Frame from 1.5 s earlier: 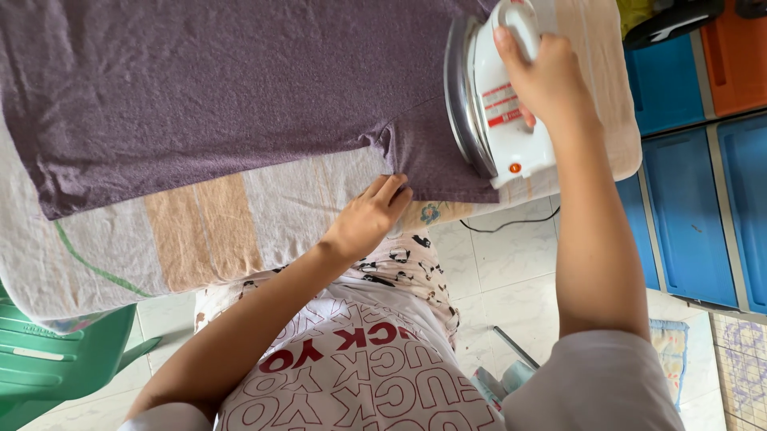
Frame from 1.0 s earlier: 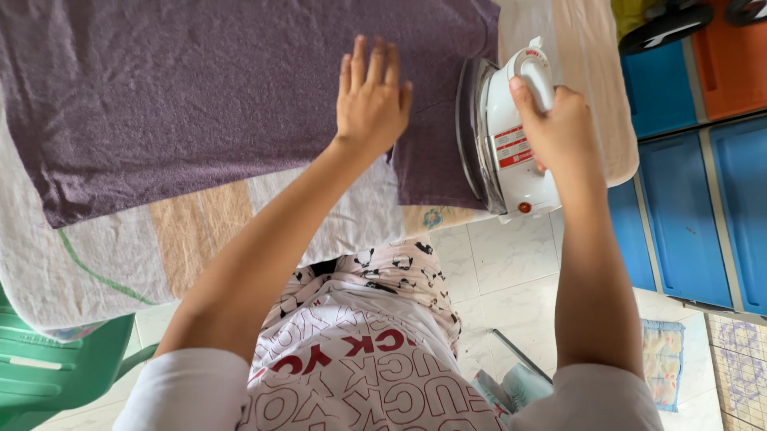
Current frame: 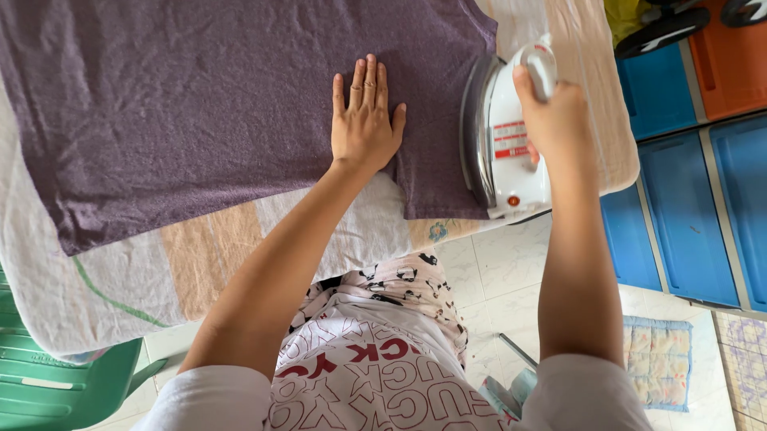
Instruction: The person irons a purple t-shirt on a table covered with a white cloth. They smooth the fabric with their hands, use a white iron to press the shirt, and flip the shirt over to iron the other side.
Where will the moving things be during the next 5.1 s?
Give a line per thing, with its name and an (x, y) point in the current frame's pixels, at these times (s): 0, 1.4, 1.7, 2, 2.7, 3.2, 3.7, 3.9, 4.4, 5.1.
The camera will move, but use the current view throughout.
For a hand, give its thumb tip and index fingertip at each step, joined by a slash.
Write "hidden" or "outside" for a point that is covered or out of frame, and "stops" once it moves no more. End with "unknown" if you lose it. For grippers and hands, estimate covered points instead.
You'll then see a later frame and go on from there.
white clothes iron: (509, 134) (511, 148) (500, 162) (477, 161) (491, 163) (477, 173) (465, 178) (481, 173) (484, 167) (460, 176)
purple t-shirt: (246, 102) (246, 102) (246, 102) (246, 102) (248, 129) (252, 125) (257, 130) (256, 132) (256, 134) (258, 128)
left hand: (401, 105)/(379, 64) (388, 105)/(363, 63) (328, 85)/(300, 42) (316, 82)/(290, 41) (347, 174)/(348, 159) (319, 147)/(324, 138) (322, 149)/(327, 144) (373, 209)/(366, 192) (406, 225)/(409, 216) (384, 231)/(396, 213)
right hand: (513, 69)/(531, 113) (510, 113)/(533, 134) (503, 141)/(524, 148) (480, 149)/(502, 148) (498, 147)/(530, 153) (484, 162)/(515, 158) (474, 165)/(501, 160) (488, 156)/(520, 161) (488, 143)/(522, 155) (464, 164)/(497, 157)

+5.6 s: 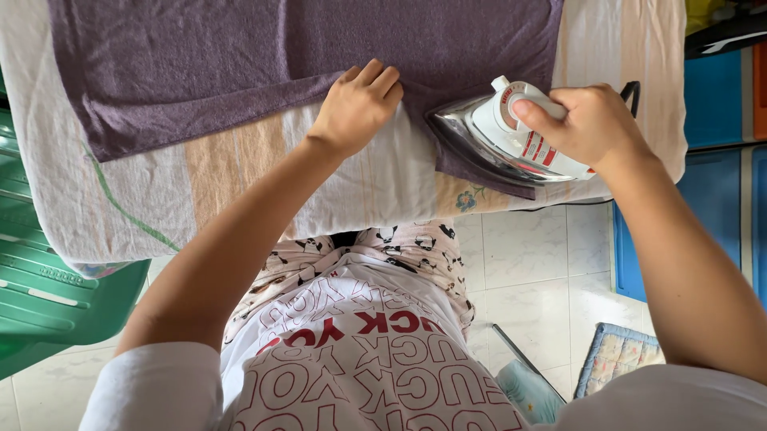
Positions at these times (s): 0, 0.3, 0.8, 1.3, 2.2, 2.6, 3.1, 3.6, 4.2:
white clothes iron: (508, 135) (506, 132) (497, 130) (493, 136) (528, 139) (486, 129) (533, 140) (481, 127) (518, 133)
purple t-shirt: (306, 55) (303, 52) (304, 52) (306, 54) (299, 50) (296, 49) stops
left hand: (381, 101)/(387, 96) (379, 100)/(387, 90) (379, 99)/(388, 89) (377, 98)/(388, 88) (375, 97)/(387, 86) (374, 94)/(385, 87) stops
right hand: (517, 116)/(550, 127) (515, 117)/(554, 126) (505, 112)/(549, 125) (499, 118)/(539, 124) (538, 116)/(576, 133) (493, 109)/(533, 123) (539, 117)/(570, 130) (487, 108)/(525, 121) (523, 111)/(551, 122)

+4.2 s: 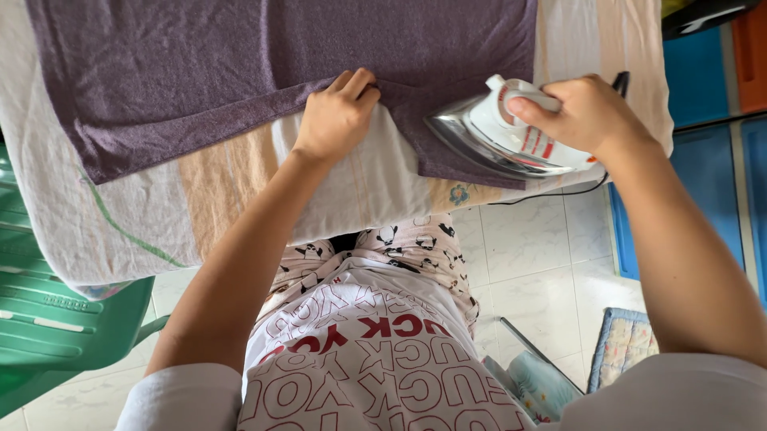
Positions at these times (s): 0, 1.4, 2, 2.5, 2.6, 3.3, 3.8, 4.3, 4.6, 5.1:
white clothes iron: (509, 132) (477, 137) (527, 148) (472, 136) (482, 139) (481, 139) (472, 137) (518, 150) (519, 157) (481, 150)
right hand: (512, 110)/(541, 119) (474, 116)/(512, 127) (535, 125)/(566, 137) (473, 116)/(515, 127) (484, 118)/(526, 129) (484, 118)/(532, 132) (474, 117)/(519, 129) (525, 128)/(559, 141) (526, 143)/(553, 142) (481, 135)/(521, 145)

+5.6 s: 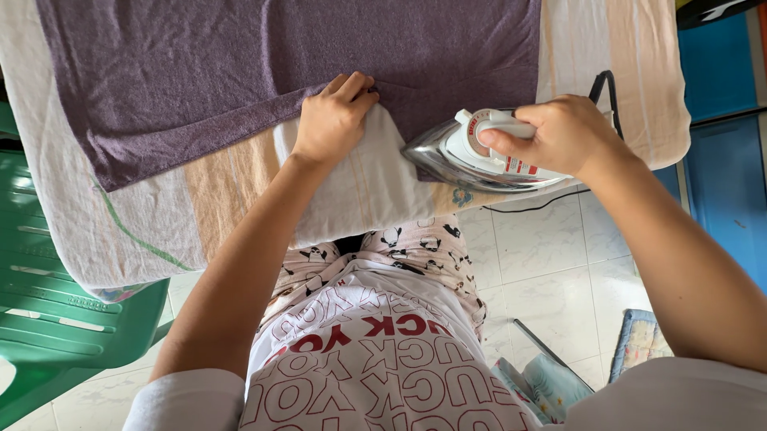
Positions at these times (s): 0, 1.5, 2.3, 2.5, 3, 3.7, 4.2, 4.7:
white clothes iron: (485, 153) (529, 144) (537, 142) (558, 146) (558, 148) (488, 131) (525, 132) (499, 132)
purple t-shirt: (288, 65) (286, 58) (284, 51) (286, 54) (284, 50) (285, 45) stops
right hand: (485, 143)/(525, 144) (533, 118)/(569, 133) (541, 103)/(568, 133) (584, 88)/(597, 137) (582, 88)/(590, 138) (487, 121)/(530, 116) (531, 118)/(561, 115) (498, 122)/(540, 120)

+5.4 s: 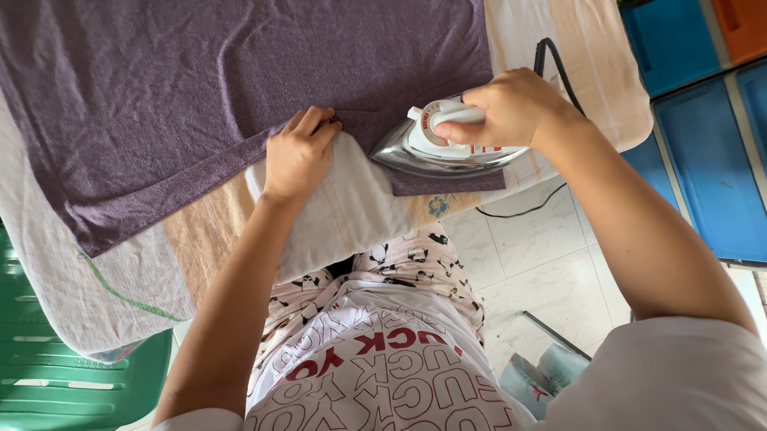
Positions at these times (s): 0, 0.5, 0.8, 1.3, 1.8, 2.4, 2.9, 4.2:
white clothes iron: (449, 140) (502, 121) (466, 135) (501, 126) (510, 92) (441, 42) outside outside
purple t-shirt: (249, 89) (247, 85) (250, 84) (250, 83) (250, 76) (263, 47) (252, 33) (252, 33)
left hand: (330, 127)/(335, 129) (330, 128)/(335, 129) (329, 126)/(335, 129) (328, 131)/(338, 119) (338, 149)/(350, 133) (318, 147)/(324, 141) (340, 50)/(330, 29) (339, 40)/(303, 1)
right hand: (447, 134)/(484, 122) (499, 102)/(525, 96) (458, 125)/(494, 118) (497, 106)/(531, 108) (516, 45)/(538, 73) outside/(459, 8) outside outside

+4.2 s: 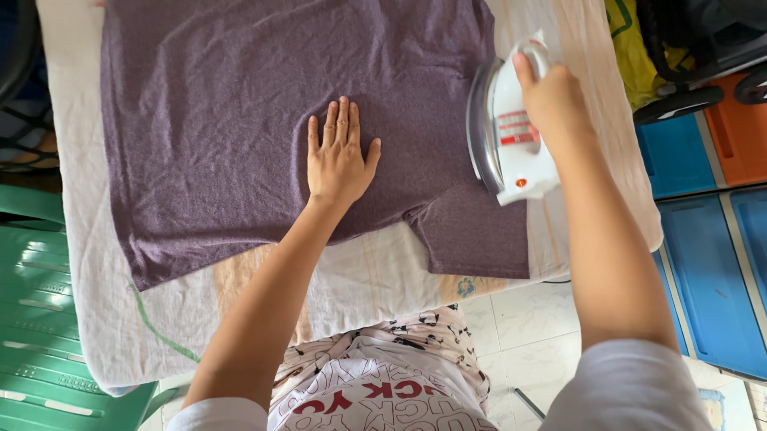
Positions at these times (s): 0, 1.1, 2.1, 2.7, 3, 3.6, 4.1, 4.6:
white clothes iron: (513, 123) (514, 176) (465, 118) (459, 116) (454, 118) (432, 134) (355, 134) (271, 141)
left hand: (377, 140)/(350, 104) (374, 140)/(346, 103) (372, 137)/(342, 101) (371, 138)/(340, 102) (363, 137)/(331, 102) (113, 108)/(72, 118) (107, 103)/(71, 96) (98, 100)/(80, 111)
right hand: (515, 57)/(536, 91) (508, 138)/(534, 156) (448, 59)/(474, 86) (442, 60)/(475, 88) (436, 65)/(470, 88) (418, 101)/(443, 106) (333, 111)/(365, 104) (229, 122)/(261, 114)

